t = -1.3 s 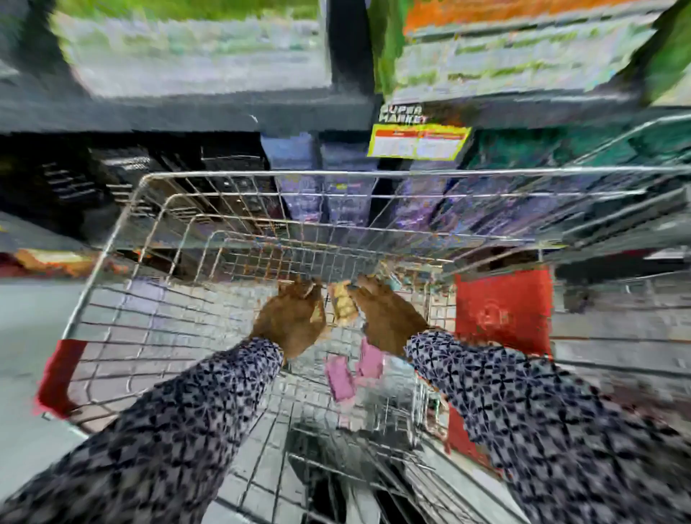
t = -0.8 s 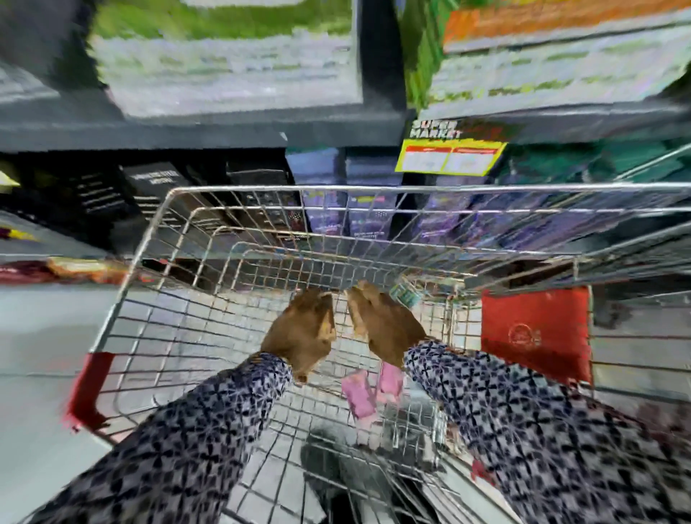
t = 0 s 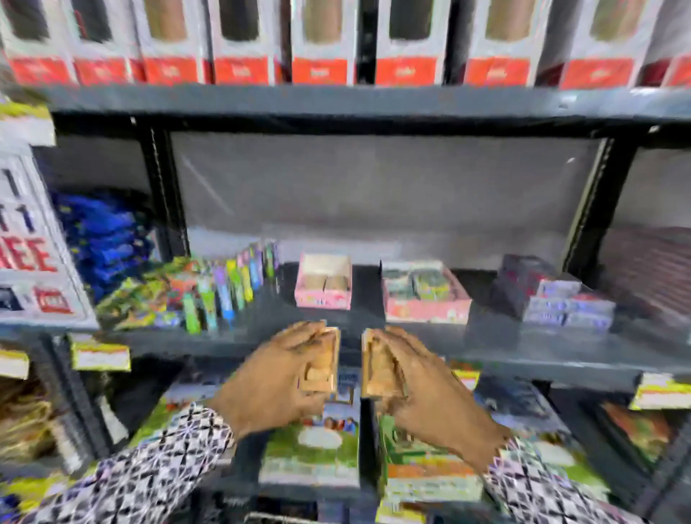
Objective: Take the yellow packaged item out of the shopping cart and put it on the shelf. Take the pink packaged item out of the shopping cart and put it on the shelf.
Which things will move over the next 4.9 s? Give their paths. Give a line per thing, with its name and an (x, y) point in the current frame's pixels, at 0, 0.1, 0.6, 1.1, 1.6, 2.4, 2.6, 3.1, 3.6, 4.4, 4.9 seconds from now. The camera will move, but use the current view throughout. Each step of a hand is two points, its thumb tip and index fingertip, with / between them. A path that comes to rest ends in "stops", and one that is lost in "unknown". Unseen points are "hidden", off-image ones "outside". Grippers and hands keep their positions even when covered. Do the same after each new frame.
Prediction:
yellow packaged eraser: (321, 361) (318, 319) (314, 284) (314, 282) hidden hidden hidden (311, 287) stops
yellow packaged eraser: (379, 364) (369, 320) (331, 285) (331, 281) hidden hidden hidden (337, 286) stops
pink packaged eraser: outside outside outside outside outside outside outside outside (305, 313) (313, 272) (314, 269)
pink packaged eraser: outside outside outside outside outside outside outside outside (352, 312) (336, 269) (340, 269)
left hand: (325, 394)/(333, 330) (322, 355)/(330, 296) (315, 301)/(317, 286) (317, 289)/(322, 279) outside outside outside outside/(352, 499) (307, 345)/(316, 286) (310, 288)/(321, 266) (324, 306)/(330, 284)
right hand: (387, 394)/(371, 325) (371, 354)/(363, 294) (342, 297)/(335, 291) (343, 292)/(338, 284) outside outside outside outside (351, 337)/(342, 299) (348, 279)/(337, 270) (368, 310)/(362, 281)

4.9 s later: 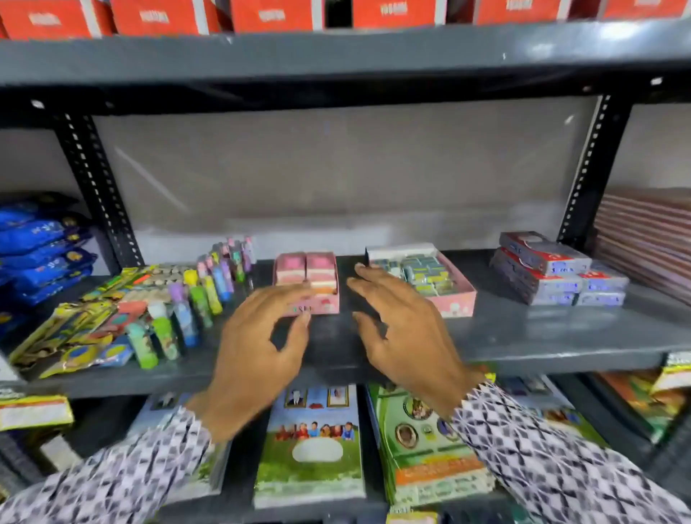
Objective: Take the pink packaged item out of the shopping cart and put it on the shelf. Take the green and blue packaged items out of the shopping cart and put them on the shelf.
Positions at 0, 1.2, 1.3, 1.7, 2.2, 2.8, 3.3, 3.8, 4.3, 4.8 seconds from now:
green patterned packet: hidden hidden hidden outside (384, 371) (402, 261) (404, 275) (405, 270) (396, 276) (400, 266)
blue packet: outside outside outside outside (512, 422) (459, 252) (432, 270) (440, 264) (433, 278) (435, 278)
left hand: (308, 315)/(313, 286) outside outside outside (393, 341)/(390, 326) (408, 255)/(394, 250) (393, 276)/(398, 271) (419, 278)/(387, 275) (391, 272)/(367, 263) (419, 303)/(412, 284)

